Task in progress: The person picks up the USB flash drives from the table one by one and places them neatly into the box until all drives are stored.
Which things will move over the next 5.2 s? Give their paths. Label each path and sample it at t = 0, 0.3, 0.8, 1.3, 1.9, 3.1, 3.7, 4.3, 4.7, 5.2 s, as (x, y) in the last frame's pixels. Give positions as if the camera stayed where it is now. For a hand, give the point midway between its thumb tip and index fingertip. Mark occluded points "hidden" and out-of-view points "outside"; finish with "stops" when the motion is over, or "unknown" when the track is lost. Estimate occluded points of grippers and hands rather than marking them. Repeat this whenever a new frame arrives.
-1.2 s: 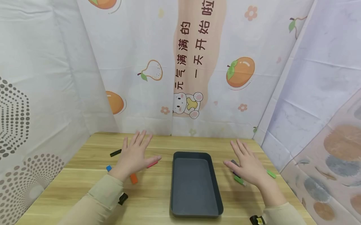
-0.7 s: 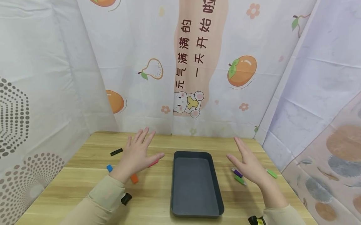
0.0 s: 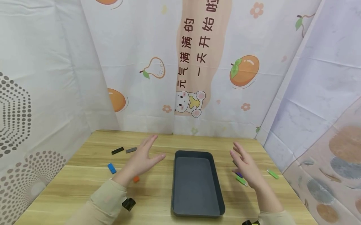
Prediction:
left hand: (159, 146) (160, 148) (161, 153) (160, 154) (162, 155) (139, 143) (125, 145) (119, 150) (118, 153) (116, 155)
right hand: (233, 148) (228, 153) (220, 161) (217, 170) (215, 177) stops

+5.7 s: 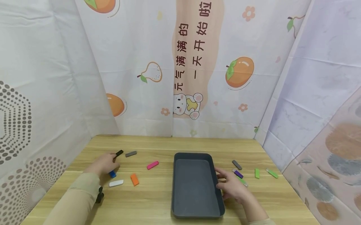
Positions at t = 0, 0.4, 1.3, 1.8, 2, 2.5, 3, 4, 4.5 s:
black USB flash drive: (118, 154) (118, 155) (120, 158) (120, 158) (120, 158) (120, 159) (118, 156) (138, 147) (150, 146)
left hand: (114, 161) (115, 162) (114, 162) (114, 164) (113, 165) (113, 166) (111, 163) (132, 152) (143, 151)

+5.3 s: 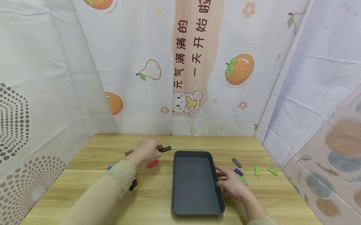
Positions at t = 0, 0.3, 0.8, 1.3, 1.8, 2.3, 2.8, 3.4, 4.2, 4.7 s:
black USB flash drive: (165, 149) (173, 151) (181, 154) (183, 156) (184, 159) stops
left hand: (159, 154) (167, 155) (177, 157) (179, 159) (178, 162) (178, 163) (177, 164) (178, 163) (181, 158) (177, 155)

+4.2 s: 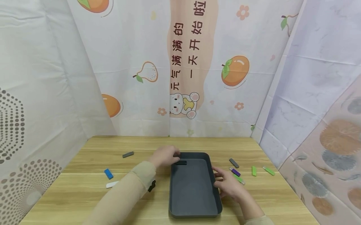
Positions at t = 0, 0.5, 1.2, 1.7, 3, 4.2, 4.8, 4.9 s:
left hand: (178, 159) (174, 156) (162, 149) (146, 147) (114, 156) (105, 177) stops

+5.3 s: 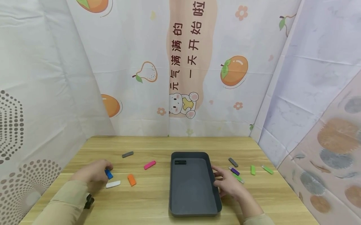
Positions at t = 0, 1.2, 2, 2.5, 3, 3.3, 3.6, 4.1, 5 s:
blue USB flash drive: (108, 174) (112, 175) (112, 172) (115, 162) (123, 154) (130, 150) (136, 148) (144, 146) (160, 147)
left hand: (105, 176) (102, 178) (103, 177) (107, 169) (116, 160) (125, 156) (131, 153) (139, 152) (156, 153)

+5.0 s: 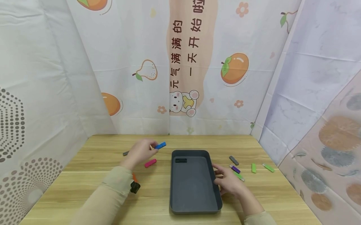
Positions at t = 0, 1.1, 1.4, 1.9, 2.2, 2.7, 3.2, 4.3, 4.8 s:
blue USB flash drive: (160, 146) (178, 150) (181, 153) (183, 157) (182, 160) (182, 162) stops
left hand: (156, 151) (173, 154) (176, 156) (178, 161) (177, 163) stops

